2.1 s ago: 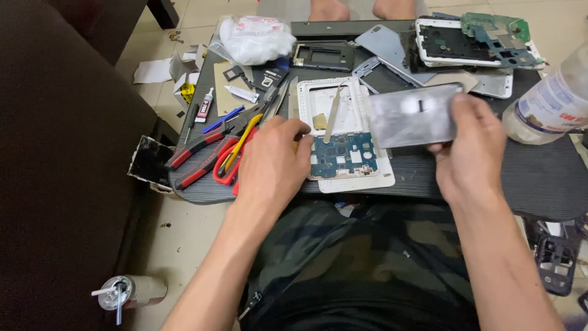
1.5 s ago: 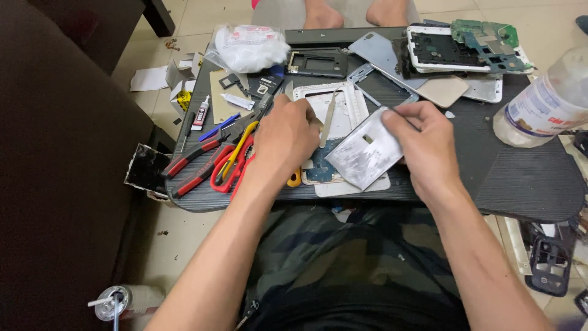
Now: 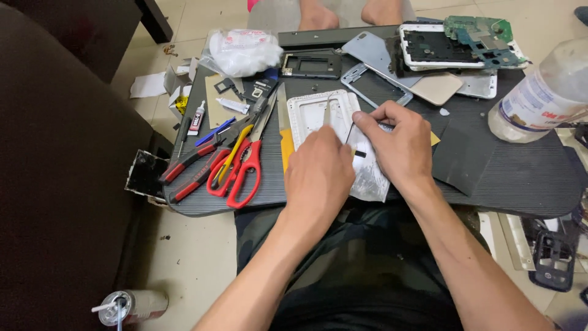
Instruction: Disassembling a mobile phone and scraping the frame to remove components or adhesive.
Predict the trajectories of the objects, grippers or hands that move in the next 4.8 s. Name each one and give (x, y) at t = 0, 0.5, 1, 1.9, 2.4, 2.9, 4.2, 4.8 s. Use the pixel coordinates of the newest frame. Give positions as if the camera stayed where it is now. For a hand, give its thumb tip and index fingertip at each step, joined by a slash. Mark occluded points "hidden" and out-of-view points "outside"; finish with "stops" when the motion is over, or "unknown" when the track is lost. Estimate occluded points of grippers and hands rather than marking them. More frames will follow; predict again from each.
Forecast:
small tan sandpaper piece: hidden hidden hidden hidden hidden (344, 171) (347, 149) hidden
left hand: (340, 148)/(336, 151) (334, 154)/(329, 159) (337, 149)/(329, 155) (331, 158)/(327, 161) (333, 154)/(329, 159) (336, 165)/(330, 170) (339, 157)/(347, 154) (329, 171)/(336, 165)
right hand: (356, 120)/(365, 125) (355, 118)/(364, 124) (349, 127)/(359, 132) (348, 123)/(357, 132) (345, 126)/(355, 133) (347, 125)/(356, 133) stops

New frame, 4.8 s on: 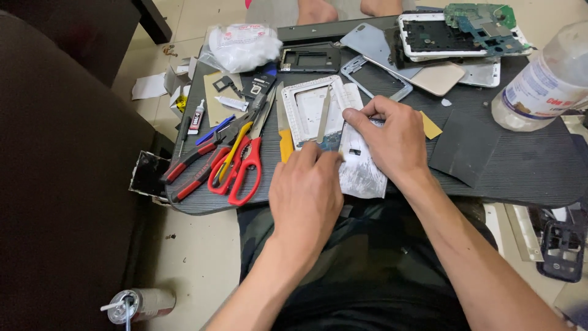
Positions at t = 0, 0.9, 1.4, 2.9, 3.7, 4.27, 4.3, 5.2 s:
left hand: (329, 164)/(336, 158) (335, 158)/(340, 152) (335, 165)/(335, 159) (337, 167)/(335, 166) (340, 152)/(336, 151) (340, 163)/(338, 163) (340, 160)/(338, 162) (341, 154)/(337, 153)

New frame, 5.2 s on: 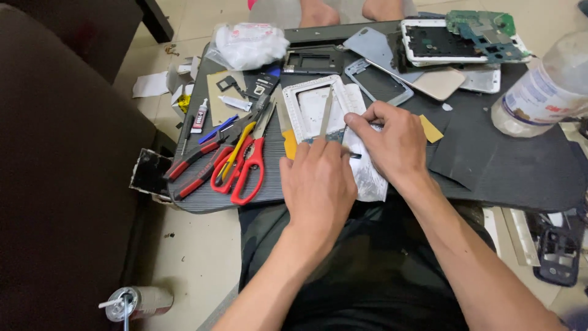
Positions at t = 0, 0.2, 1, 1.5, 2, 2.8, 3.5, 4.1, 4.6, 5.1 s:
small tan sandpaper piece: hidden hidden (345, 174) (345, 166) (346, 159) (350, 149) (345, 149) (346, 154) (345, 153) (345, 161)
left hand: (343, 157)/(339, 156) (342, 166)/(338, 165) (343, 181)/(336, 173) (344, 179)/(347, 162) (348, 177)/(346, 160) (355, 171)/(351, 150) (352, 169)/(343, 148) (358, 177)/(341, 151) (356, 177)/(342, 149) (360, 187)/(340, 161)

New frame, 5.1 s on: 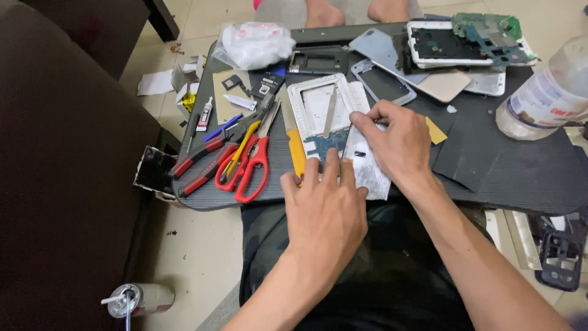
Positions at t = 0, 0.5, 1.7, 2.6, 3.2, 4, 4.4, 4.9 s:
scratched silver metal phone plate: (370, 163) (374, 162) (386, 132) (388, 134) (391, 128) stops
curved metal tweezers: (331, 110) (331, 110) (331, 110) (330, 96) (323, 93) (342, 130) (347, 141) (343, 139)
left hand: (363, 188)/(342, 162) (360, 165)/(348, 160) (351, 151)/(348, 153) (324, 107)/(311, 101) (318, 99)/(313, 100) (338, 136)/(331, 139) (342, 144)/(334, 148) (341, 143)/(333, 145)
right hand: (356, 117)/(368, 128) (362, 115)/(373, 126) (423, 86)/(381, 83) (423, 85)/(380, 86) (412, 74)/(367, 87) (398, 71)/(360, 92) (397, 71)/(359, 91) (392, 71)/(356, 93)

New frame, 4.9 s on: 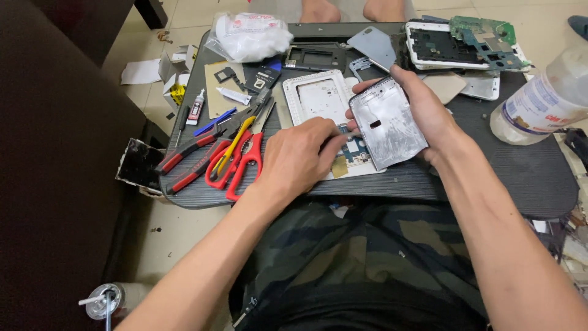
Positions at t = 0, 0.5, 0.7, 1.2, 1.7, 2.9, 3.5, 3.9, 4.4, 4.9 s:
scratched silver metal phone plate: (388, 123) (388, 121) (387, 121) (386, 120) (387, 120) (385, 120) (386, 121) (386, 119) (380, 120) (373, 121)
right hand: (396, 69)/(357, 89) (394, 68)/(358, 86) (394, 68)/(357, 86) (393, 68)/(358, 85) (393, 68)/(357, 87) (391, 67)/(356, 87) (391, 67)/(355, 87) (390, 66)/(355, 87) (379, 66)/(347, 93) (365, 68)/(340, 95)

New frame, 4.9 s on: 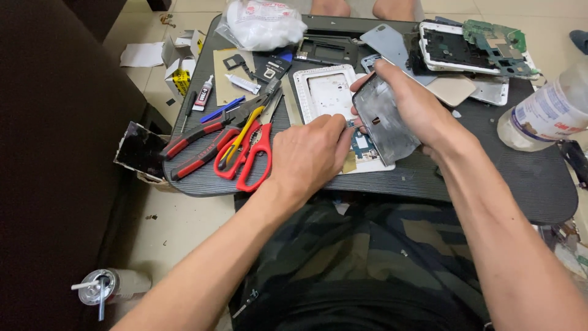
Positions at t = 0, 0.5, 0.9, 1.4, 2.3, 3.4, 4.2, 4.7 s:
scratched silver metal phone plate: (386, 120) (397, 119) (398, 119) (385, 122) (384, 121) (412, 102) (446, 108) (479, 121)
curved metal tweezers: (355, 127) (356, 126) (357, 127) (355, 127) (352, 129) (327, 117) stops
left hand: (348, 127)/(332, 137) (350, 129)/(334, 137) (349, 131)/(334, 137) (348, 128)/(337, 127) (344, 132)/(330, 138) (325, 124)/(313, 119) (329, 128)/(313, 142) (334, 144)/(328, 135)
right hand: (383, 64)/(354, 91) (404, 65)/(364, 87) (407, 65)/(366, 84) (381, 66)/(354, 93) (381, 66)/(356, 93) (449, 55)/(395, 59) (473, 81)/(433, 82) (496, 103)/(495, 102)

